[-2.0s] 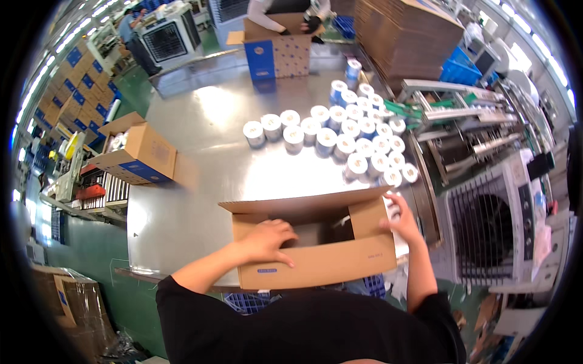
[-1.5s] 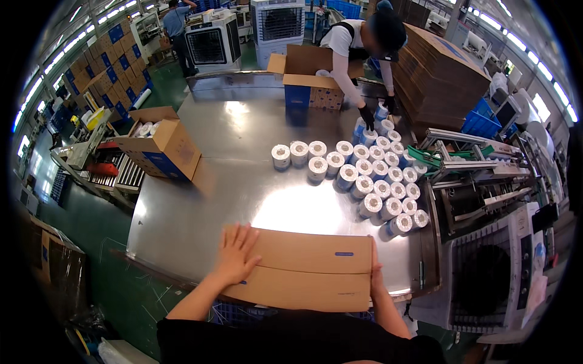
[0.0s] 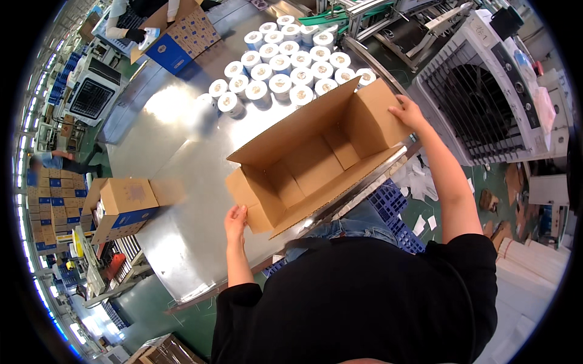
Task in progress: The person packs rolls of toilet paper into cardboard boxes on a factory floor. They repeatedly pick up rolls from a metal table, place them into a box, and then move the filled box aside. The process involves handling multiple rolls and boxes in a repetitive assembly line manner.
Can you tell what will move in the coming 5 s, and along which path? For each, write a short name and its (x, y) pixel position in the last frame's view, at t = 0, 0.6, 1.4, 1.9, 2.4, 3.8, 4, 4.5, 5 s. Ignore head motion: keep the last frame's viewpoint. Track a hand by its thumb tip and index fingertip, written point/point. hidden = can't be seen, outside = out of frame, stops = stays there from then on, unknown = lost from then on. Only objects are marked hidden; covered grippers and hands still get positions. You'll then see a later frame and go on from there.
brown cardboard box with blue print: (314, 162) (306, 183) (306, 189) stops
pair of wrapped toilet paper rolls: hidden (317, 87) (316, 108) (298, 84) (259, 196) (257, 206) stops
pair of wrapped toilet paper rolls: hidden (350, 85) (347, 84) (352, 82) (295, 158) (276, 193) stops
pair of wrapped toilet paper rolls: hidden hidden hidden hidden (260, 84) (260, 84) (259, 174) (300, 186) (298, 189)
pair of wrapped toilet paper rolls: hidden hidden hidden hidden (308, 71) (337, 97) (352, 53) (319, 172) (308, 160)
left hand: (242, 206)/(243, 207) (276, 160)/(256, 134) (327, 118)/(313, 110) (291, 86)/(286, 91) (269, 212)/(263, 204) (240, 86)/(240, 85) (262, 147)/(264, 143) (303, 189)/(301, 185) (298, 100)/(290, 89)
right hand: (392, 107)/(396, 101) (372, 143)/(363, 135) (358, 102)/(358, 85) (364, 93)/(366, 80) (334, 179)/(312, 170) (342, 98)/(344, 87) (361, 61)/(366, 44) (327, 176)/(317, 163) (367, 86)/(373, 92)

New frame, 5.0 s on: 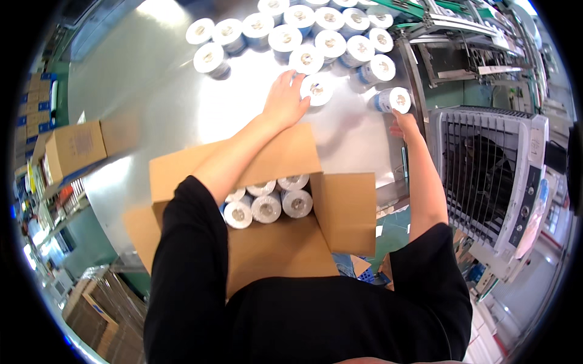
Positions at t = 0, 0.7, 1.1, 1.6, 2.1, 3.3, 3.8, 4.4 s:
pair of wrapped toilet paper rolls: (312, 76) (321, 84) (192, 235) (193, 230) (192, 225) stops
pair of wrapped toilet paper rolls: (384, 85) (365, 89) (393, 87) (264, 239) (216, 217) stops
pair of wrapped toilet paper rolls: hidden hidden hidden hidden hidden (143, 173) (241, 219) (244, 213)
pair of wrapped toilet paper rolls: hidden hidden hidden hidden hidden (343, 118) (265, 232) (277, 203)
left hand: (307, 99)/(301, 76) (312, 76)/(305, 69) (135, 217)/(142, 188) (198, 246)/(198, 236) (200, 144)/(196, 147) (165, 161)/(173, 145) (262, 214)/(265, 203) (247, 101)/(239, 89)
right hand: (393, 108)/(395, 114) (369, 99)/(366, 76) (399, 116)/(417, 88) (303, 255)/(273, 231) (220, 231)/(213, 216) (341, 125)/(351, 106) (305, 265)/(279, 242) (326, 87)/(344, 73)

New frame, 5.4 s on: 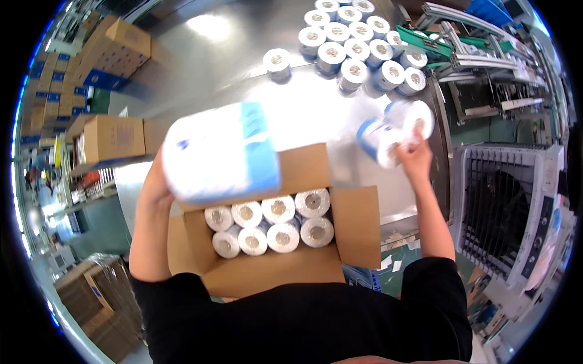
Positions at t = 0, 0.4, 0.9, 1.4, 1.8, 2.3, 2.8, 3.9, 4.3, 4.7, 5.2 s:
brown cardboard box with blue print: (271, 226) (271, 226) (271, 226) (271, 226) (271, 226) (271, 226) (271, 226) (263, 202) (175, 220) (112, 191) hidden
pair of wrapped toilet paper rolls: (221, 153) (210, 244) (205, 243) (205, 243) (205, 243) (205, 243) (205, 243) hidden hidden hidden hidden
pair of wrapped toilet paper rolls: (396, 133) (265, 257) (236, 243) (236, 243) (236, 243) (236, 243) (236, 243) hidden hidden hidden hidden
pair of wrapped toilet paper rolls: hidden hidden (276, 71) (289, 62) (287, 88) (291, 280) (265, 249) (227, 226) hidden hidden hidden
pair of wrapped toilet paper rolls: hidden hidden (328, 89) (349, 78) (341, 128) (413, 140) (306, 238) (265, 223) hidden hidden hidden
left hand: (192, 147)/(204, 132) (211, 262)/(213, 250) (216, 130)/(217, 122) (303, 61)/(285, 58) (286, 89)/(271, 83) (262, 260)/(268, 248) (270, 252)/(276, 240) (257, 193)/(245, 192) (226, 242)/(197, 222) (145, 169)/(125, 157) (366, 295)/(379, 295)
right hand: (398, 147)/(413, 130) (289, 271)/(269, 241) (261, 201)/(262, 182) (346, 91)/(355, 72) (337, 143)/(346, 120) (414, 174)/(440, 141) (313, 243)/(310, 222) (320, 216)/(323, 198) (242, 255)/(239, 240) (343, 260)/(348, 250) outside

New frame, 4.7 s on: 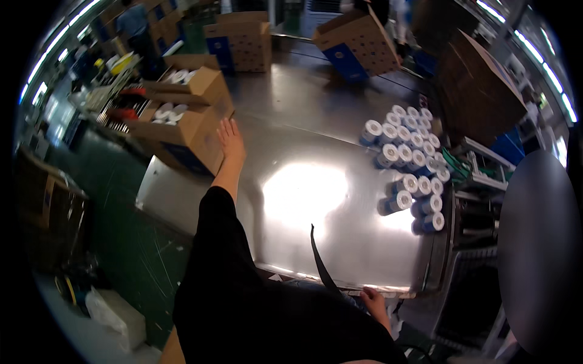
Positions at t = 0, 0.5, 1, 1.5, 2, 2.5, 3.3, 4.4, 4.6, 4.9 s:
brown cardboard box with blue print: (180, 135) hidden hidden hidden (166, 129) stops
brown cardboard box with blue print: outside outside (209, 355) outside (415, 312) (356, 200) (327, 227) (314, 231) (314, 233) (313, 237)
left hand: (236, 142)/(232, 119) (369, 332)/(379, 334) (344, 353)/(345, 356) outside (414, 290)/(403, 290) (323, 240)/(296, 218) (274, 223)/(286, 218) (313, 315)/(314, 296) (322, 271)/(306, 259) (343, 225)/(355, 213)
right hand: (361, 293)/(364, 289) outside (186, 363)/(171, 351) outside outside (423, 282)/(434, 282) (411, 244)/(416, 242) (361, 246)/(364, 256) (398, 232)/(386, 241) (386, 259)/(412, 237)

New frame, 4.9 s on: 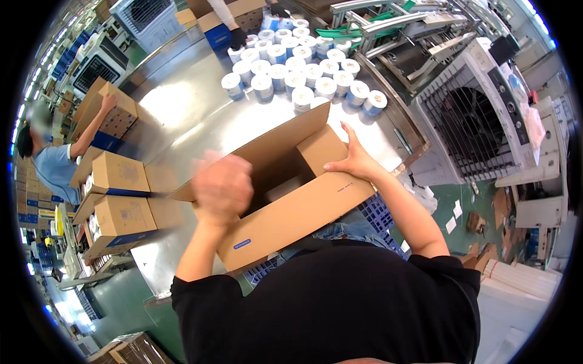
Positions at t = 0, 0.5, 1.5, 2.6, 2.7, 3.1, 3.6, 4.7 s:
brown cardboard box with blue print: (282, 191) (268, 202) (320, 143) (316, 163) (316, 165) (307, 201) (300, 210) (298, 215)
pair of wrapped toilet paper rolls: hidden hidden hidden hidden hidden hidden (311, 108) (284, 83)
pair of wrapped toilet paper rolls: hidden hidden hidden hidden hidden hidden (335, 97) (357, 83)
left hand: (243, 176)/(239, 160) (240, 206)/(218, 185) (249, 204)/(249, 203) (249, 183)/(238, 185) (257, 189)/(248, 188) (262, 165)/(239, 139) (295, 138)/(285, 152) (263, 87)/(262, 85)
right hand: (327, 166)/(339, 125) (318, 155)/(310, 142) (271, 201)/(261, 164) (387, 142)/(389, 135) (377, 145)/(378, 139) (366, 162)/(363, 151) (360, 166)/(359, 157) (364, 89)/(371, 79)

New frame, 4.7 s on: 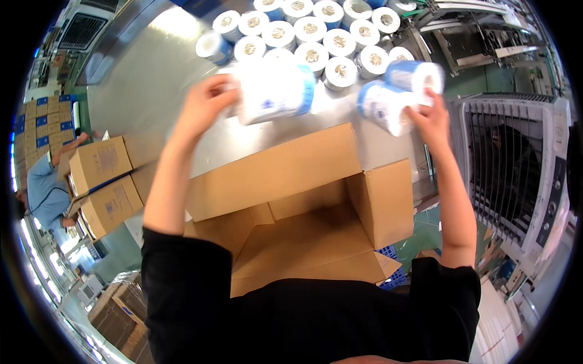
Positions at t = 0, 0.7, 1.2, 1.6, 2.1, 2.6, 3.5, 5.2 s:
brown cardboard box with blue print: (296, 214) (296, 214) (296, 214) (270, 220) (275, 222) stops
pair of wrapped toilet paper rolls: (271, 90) (236, 225) (227, 246) (230, 227) stops
pair of wrapped toilet paper rolls: (401, 96) (280, 231) (259, 241) (256, 219) (251, 217) stops
pair of wrapped toilet paper rolls: hidden hidden hidden hidden (239, 70) (256, 63) (286, 205) (272, 208)
pair of wrapped toilet paper rolls: hidden hidden hidden hidden (317, 78) (333, 73) (406, 55) (297, 198)
left hand: (234, 91)/(236, 82) (242, 230)/(238, 223) (224, 244)/(222, 237) (174, 224)/(180, 217) (198, 125)/(194, 107) (270, 71)/(262, 57) (291, 209)/(291, 198) (266, 106)/(276, 101)
right hand: (407, 108)/(423, 89) (306, 253)/(286, 238) (277, 249)/(261, 244) (258, 230)/(252, 209) (228, 218)/(225, 211) (337, 86)/(334, 65) (440, 96)/(454, 46) (358, 119)/(368, 96)

